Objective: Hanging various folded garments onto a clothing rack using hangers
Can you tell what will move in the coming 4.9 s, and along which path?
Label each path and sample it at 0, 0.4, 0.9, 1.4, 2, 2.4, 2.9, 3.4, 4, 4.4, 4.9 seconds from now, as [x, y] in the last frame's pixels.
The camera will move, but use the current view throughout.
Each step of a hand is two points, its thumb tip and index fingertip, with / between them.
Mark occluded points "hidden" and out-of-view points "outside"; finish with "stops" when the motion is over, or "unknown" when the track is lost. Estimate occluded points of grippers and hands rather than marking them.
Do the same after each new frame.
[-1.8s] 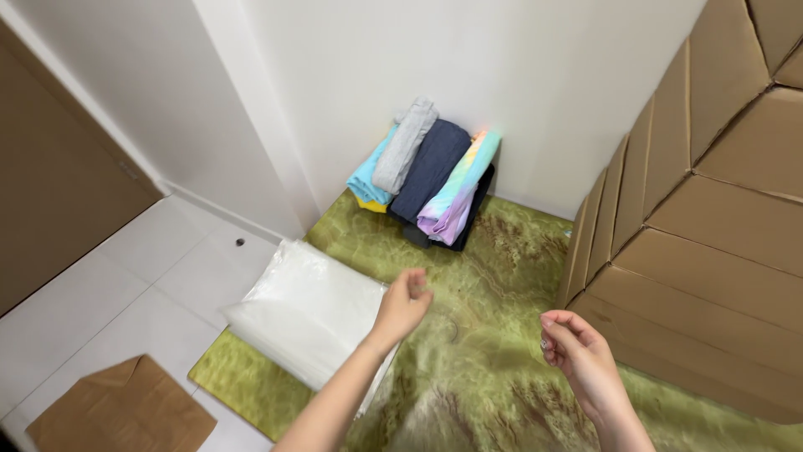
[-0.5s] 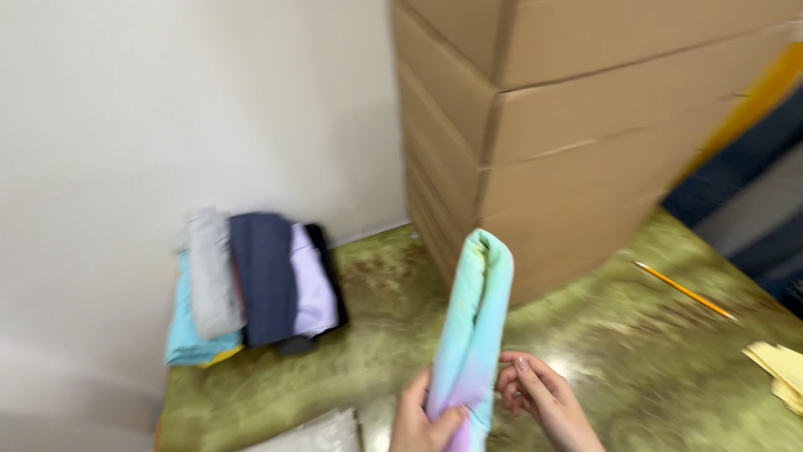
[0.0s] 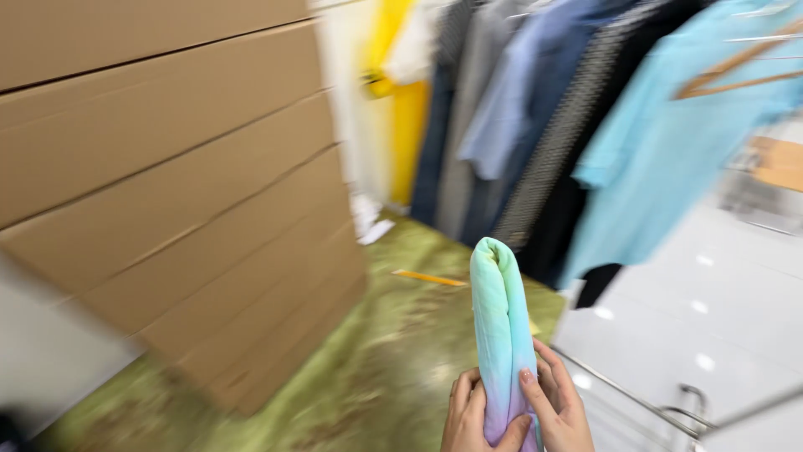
pastel tie-dye shirt: [504, 339] [757, 367] outside outside outside outside outside outside [788, 309] [741, 302] [673, 216]
left hand: [526, 420]/[501, 374] [704, 398]/[693, 405] [645, 305]/[640, 306] [651, 245]/[649, 251] [747, 408]/[741, 408] outside [787, 329]/[794, 295] [709, 304]/[747, 292] [662, 303]/[679, 302] [644, 246]/[634, 245] [668, 155]/[681, 154]
right hand: [525, 374]/[528, 341] [742, 405]/[747, 393] outside outside outside [777, 368]/[770, 352] outside/[801, 316] outside/[799, 292] outside [791, 320]/[789, 361] [734, 95]/[792, 92]

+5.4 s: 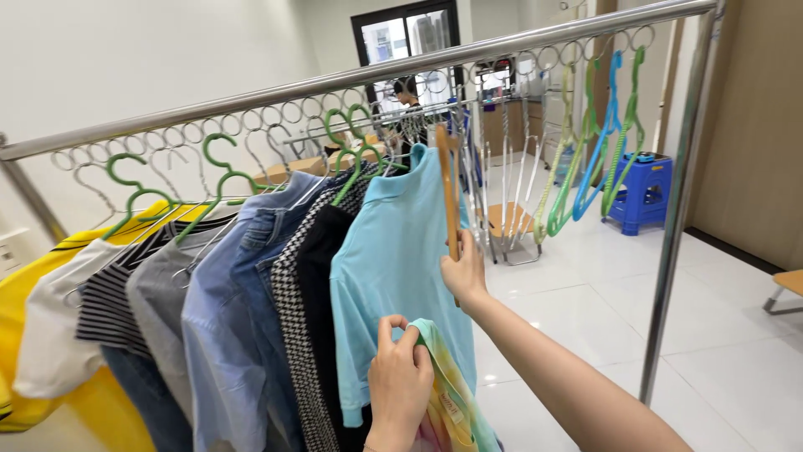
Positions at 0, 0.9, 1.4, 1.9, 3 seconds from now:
pastel tie-dye shirt: [449, 402] [463, 426] [552, 404] outside outside
wooden hanger: [448, 195] [618, 429] [616, 382] [750, 441] [599, 397]
left hand: [411, 350]/[418, 349] [461, 346]/[466, 327] [550, 411]/[564, 355] [587, 444]/[551, 421] [502, 431]/[477, 412]
right hand: [450, 259]/[449, 243] outside outside outside outside

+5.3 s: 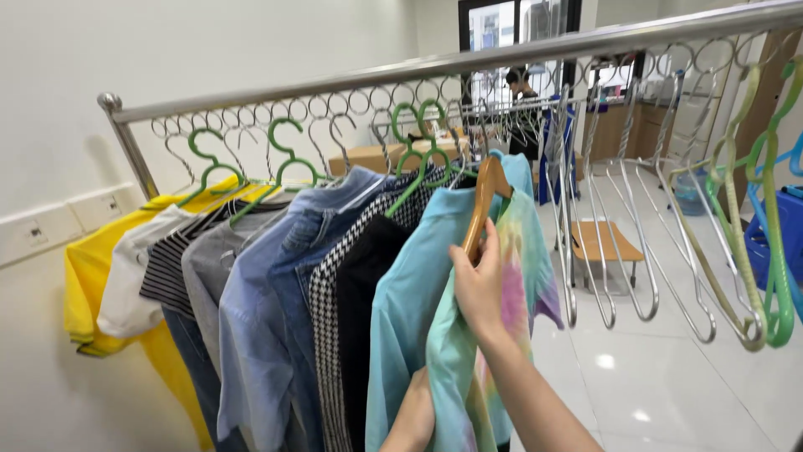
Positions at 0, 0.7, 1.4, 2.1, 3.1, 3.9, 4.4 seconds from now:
pastel tie-dye shirt: [502, 308] [513, 354] stops
wooden hanger: [487, 186] [482, 229] stops
right hand: [452, 253]/[487, 222] outside outside unknown

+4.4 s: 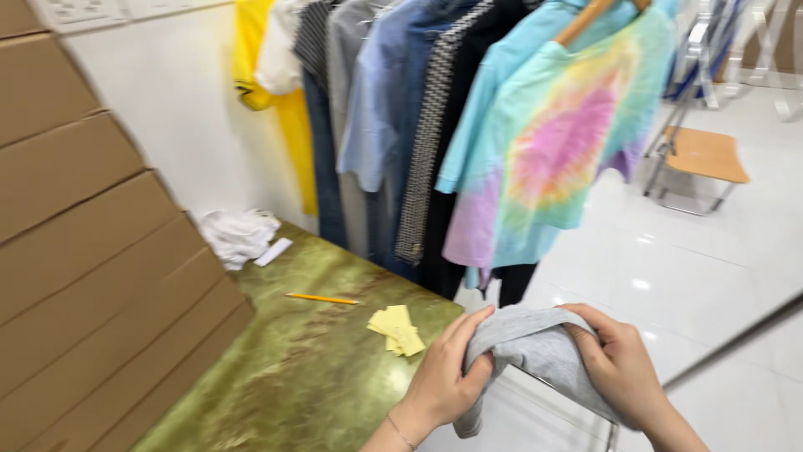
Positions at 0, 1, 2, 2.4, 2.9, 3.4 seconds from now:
light gray T-shirt: [533, 352] [623, 361] [669, 316] [631, 322] [681, 442] [678, 404]
left hand: [488, 357]/[492, 308] [496, 328]/[516, 308] [666, 218]/[682, 226] [635, 202]/[653, 208] [670, 369]/[674, 351] [568, 289]/[592, 271]
right hand: [569, 326]/[551, 315] outside/[765, 349] outside/[641, 418] [633, 414]/[628, 395] [688, 353]/[691, 379] [778, 399]/[792, 408]

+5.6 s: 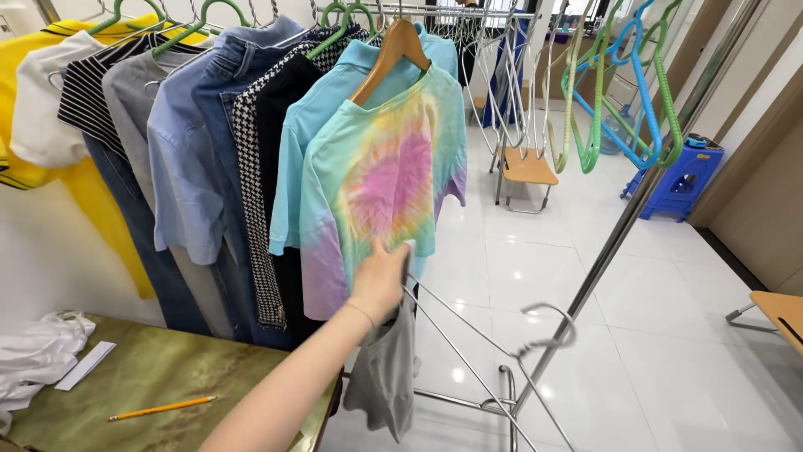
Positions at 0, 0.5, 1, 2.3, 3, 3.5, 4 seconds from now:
light gray T-shirt: [383, 364] [459, 398] [526, 406] [583, 410] [450, 256] [416, 151] [414, 188]
silver wire hanger: hidden hidden [616, 370] [676, 365] [480, 215] [444, 37] [453, 59]
left hand: [389, 278]/[408, 254] [494, 342]/[505, 298] [547, 347]/[505, 342] [475, 312]/[475, 290] [456, 249]/[450, 233] [410, 143]/[425, 122] [387, 162]/[423, 166]

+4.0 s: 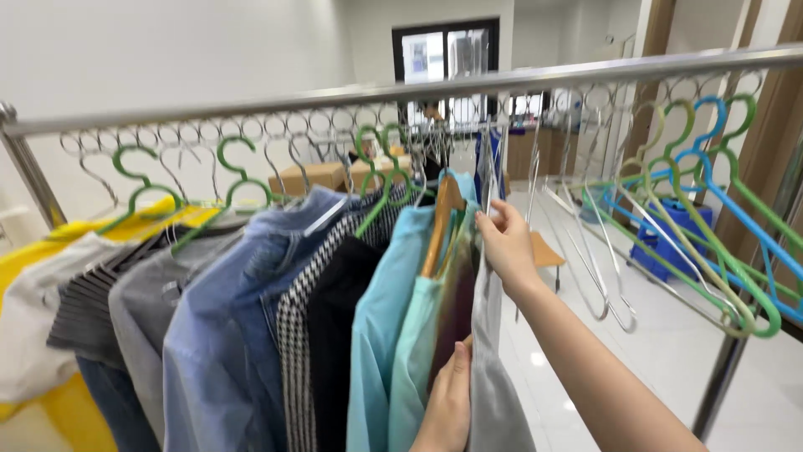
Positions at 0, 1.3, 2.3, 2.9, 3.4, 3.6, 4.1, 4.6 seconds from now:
right hand: [481, 214]/[490, 203] outside unknown

